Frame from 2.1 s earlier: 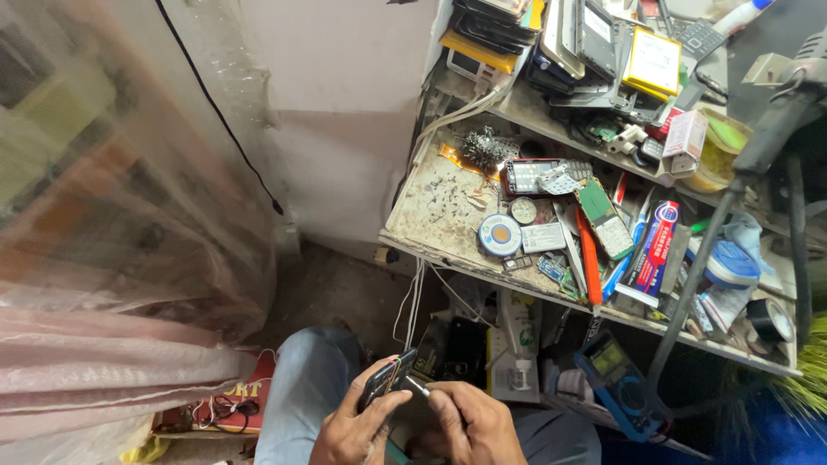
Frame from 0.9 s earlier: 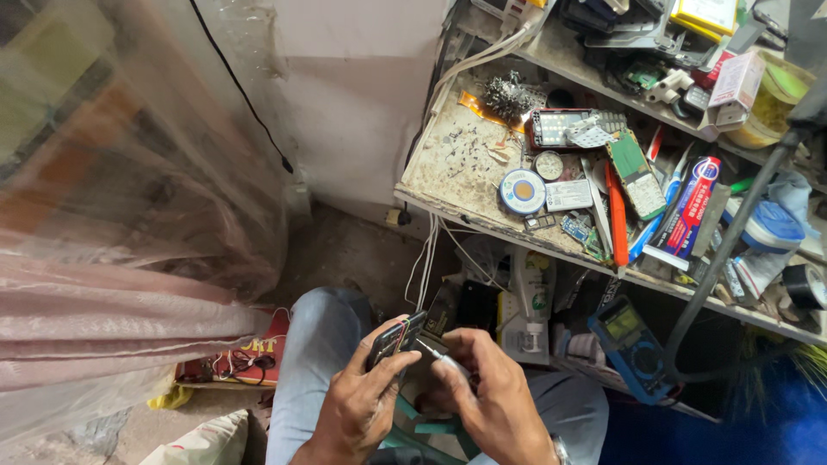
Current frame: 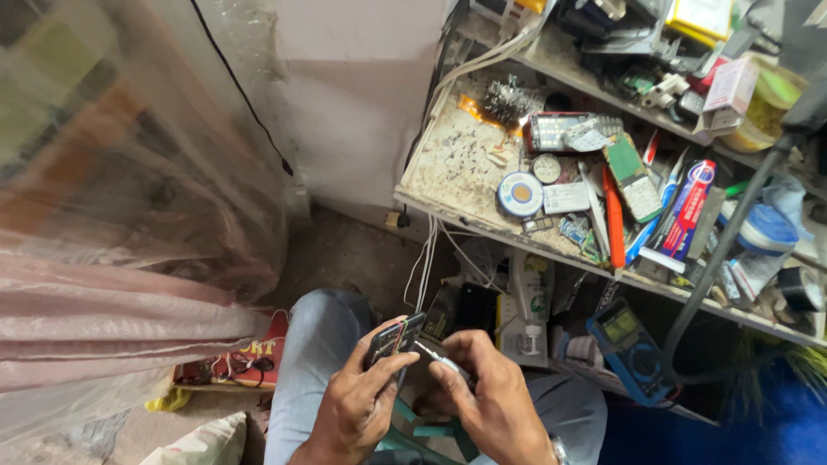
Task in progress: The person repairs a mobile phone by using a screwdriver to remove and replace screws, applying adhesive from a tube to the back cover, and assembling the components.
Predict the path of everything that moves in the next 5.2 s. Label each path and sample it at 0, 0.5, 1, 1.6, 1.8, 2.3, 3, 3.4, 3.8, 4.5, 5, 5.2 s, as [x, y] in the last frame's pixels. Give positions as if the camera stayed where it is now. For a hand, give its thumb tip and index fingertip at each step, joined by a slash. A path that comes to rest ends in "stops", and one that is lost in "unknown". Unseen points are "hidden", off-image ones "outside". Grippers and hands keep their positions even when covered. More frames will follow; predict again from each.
black smartphone with rubber bands: [394, 345] [384, 366] [378, 358] [373, 354] [375, 352] [377, 354] [375, 354] [372, 355] [373, 356] [394, 382] [402, 392] [400, 389]
small precision screwdriver: [451, 367] [524, 214] [533, 163] [550, 151] [565, 141] [529, 113] [509, 149] [490, 139] [520, 121] [438, 386] [451, 375] [465, 382]
left hand: [396, 377]/[412, 352] [384, 358]/[391, 340] [380, 355]/[387, 338] [377, 357]/[384, 342] [378, 359]/[387, 343] [379, 362]/[389, 348] [378, 358]/[387, 345] [377, 359]/[385, 341] [376, 356]/[384, 340] [395, 363]/[407, 363] stops
right hand: [440, 368]/[445, 350] [502, 209]/[517, 195] [521, 162]/[537, 138] [536, 149]/[544, 137] [545, 137]/[547, 135] [508, 122]/[524, 87] [495, 155]/[491, 134] [469, 142]/[476, 129] [500, 119]/[514, 118] [410, 367]/[410, 349] [454, 402]/[453, 347] [455, 391]/[462, 363]

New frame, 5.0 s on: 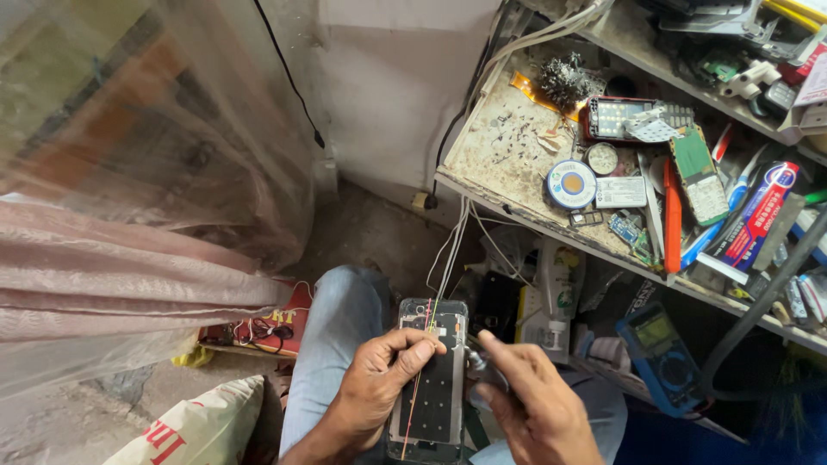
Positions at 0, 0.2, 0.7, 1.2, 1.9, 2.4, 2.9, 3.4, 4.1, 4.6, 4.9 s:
black smartphone with rubber bands: [429, 380] [428, 377] [422, 367] [422, 369] [419, 371] [418, 364] [415, 348] [412, 343] stops
small precision screwdriver: [483, 368] [498, 377] [497, 377] [491, 376] [494, 377] [500, 351] [496, 352] [489, 351] [487, 342] [484, 343] [485, 349]
left hand: [426, 347]/[440, 353] [427, 349]/[441, 350] [427, 351]/[436, 346] [426, 350]/[434, 347] [428, 358]/[435, 345] [425, 366]/[437, 346] [416, 373]/[437, 347] [412, 372]/[434, 345] [414, 368]/[435, 344] [407, 375]/[432, 349] [407, 373]/[429, 350]
right hand: [484, 395]/[487, 339] [487, 385]/[497, 357] [487, 386]/[498, 360] [479, 386]/[488, 363] [482, 383]/[492, 358] [488, 357]/[497, 331] [472, 361]/[499, 318] [471, 357]/[486, 322] [483, 343]/[489, 312] [481, 345]/[484, 324] [478, 354]/[489, 313]

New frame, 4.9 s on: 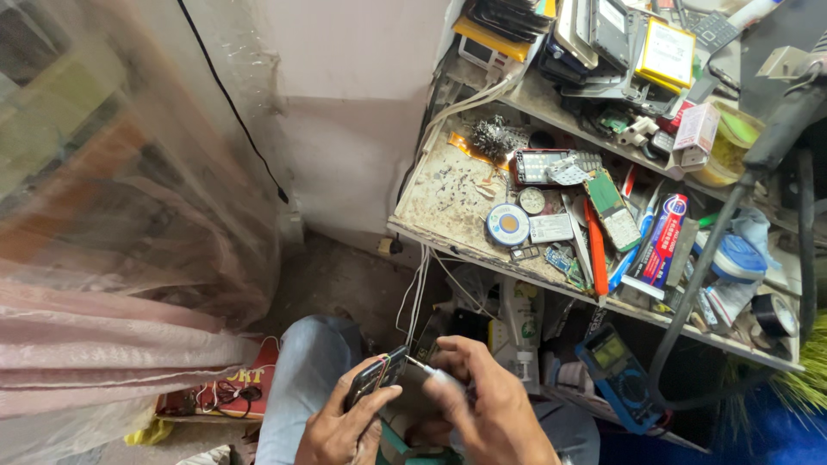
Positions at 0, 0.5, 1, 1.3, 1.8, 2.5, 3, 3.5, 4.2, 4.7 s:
black smartphone with rubber bands: [377, 380] [367, 384] [353, 383] [348, 384] [354, 389] [397, 420] [394, 419] [391, 416] [370, 377] [367, 375]
small precision screwdriver: [442, 378] [452, 362] [480, 175] [466, 167] [494, 161] [436, 431] [454, 427] [448, 421] [483, 422] [475, 442]
left hand: [375, 412]/[394, 386] [365, 404]/[384, 378] [357, 394]/[367, 377] [353, 393]/[361, 375] [358, 388]/[366, 371] [402, 399]/[408, 399] [391, 391]/[404, 391] [392, 393]/[403, 392] [365, 357]/[330, 310] [352, 367]/[383, 333]
right hand: [435, 383]/[443, 343] [449, 362]/[451, 340] [462, 179]/[465, 168] [453, 175]/[454, 162] [472, 165]/[480, 162] [415, 415]/[415, 387] [438, 435]/[449, 409] [433, 427]/[441, 403] [470, 428]/[475, 405] [463, 449]/[465, 427]

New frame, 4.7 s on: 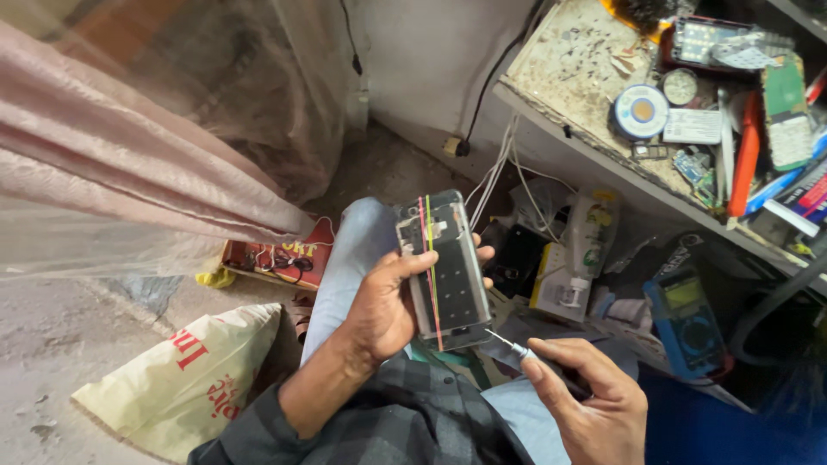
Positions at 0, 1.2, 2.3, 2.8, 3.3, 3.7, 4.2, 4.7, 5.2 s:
black smartphone with rubber bands: [443, 270] [439, 272] [431, 277] [432, 275] [429, 286] [426, 283] [423, 281] stops
small precision screwdriver: [539, 362] [466, 354] [459, 355] [460, 351] [440, 358] [433, 359] [444, 345] [455, 330] [678, 78]
left hand: [430, 257]/[466, 232] [444, 272]/[464, 243] [434, 279]/[452, 245] [437, 276]/[458, 248] [431, 288]/[444, 253] [430, 290]/[437, 246] [427, 288]/[441, 251] [417, 285]/[433, 251] [420, 287]/[437, 252]
right hand: [525, 366]/[531, 345] [448, 361]/[457, 336] [440, 358]/[447, 340] [441, 361]/[449, 338] [431, 355]/[440, 342] [434, 351]/[437, 334] [436, 343]/[436, 330] [470, 332]/[459, 313] [647, 73]/[647, 73]

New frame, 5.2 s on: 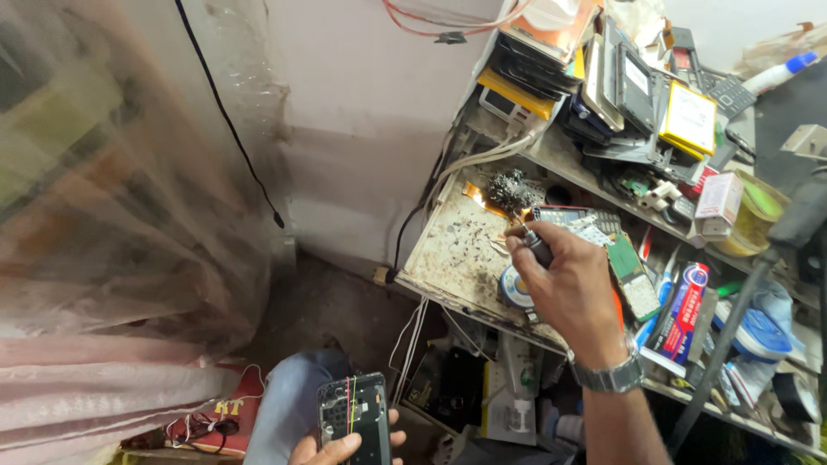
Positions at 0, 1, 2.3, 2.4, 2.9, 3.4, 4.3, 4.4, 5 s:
black smartphone with rubber bands: [355, 426] [359, 424] outside outside outside outside outside stops
small precision screwdriver: [535, 243] [490, 209] outside outside outside outside [413, 464] stops
left hand: [354, 440]/[371, 392] [359, 434]/[363, 393] outside outside outside outside/[394, 462] outside outside outside
right hand: [510, 242]/[512, 237] [469, 213]/[484, 211] outside outside/[426, 461] outside outside outside/[408, 441] stops

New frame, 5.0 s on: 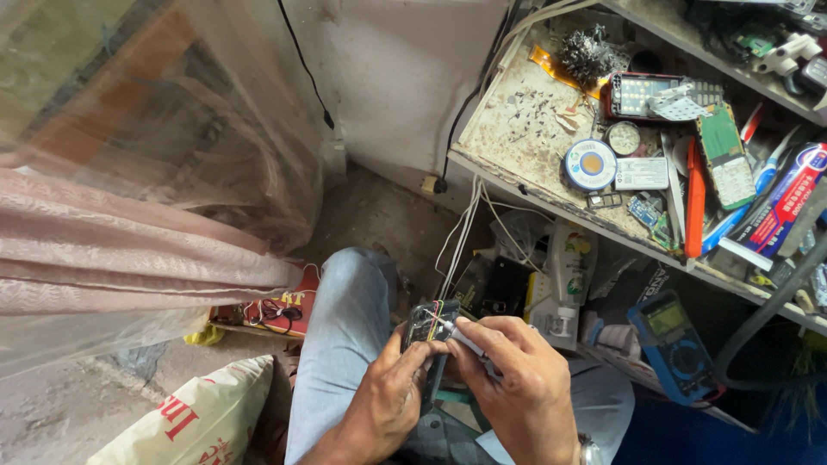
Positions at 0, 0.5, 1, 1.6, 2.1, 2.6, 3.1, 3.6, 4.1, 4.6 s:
small precision screwdriver: [468, 341] [473, 343] [478, 344] [481, 344] [481, 346] [484, 348] [475, 344] stops
left hand: [412, 371]/[448, 343] [412, 372]/[447, 345] [418, 375]/[446, 349] [411, 385]/[445, 353] [412, 383]/[446, 355] [412, 384]/[442, 360] stops
right hand: [455, 348]/[462, 318] [458, 342]/[468, 317] [457, 350]/[469, 324] [461, 351]/[475, 330] [465, 351]/[478, 333] [463, 354]/[474, 330] [462, 346]/[469, 328] [462, 347]/[470, 330] [470, 348]/[476, 310] [465, 341]/[471, 313]

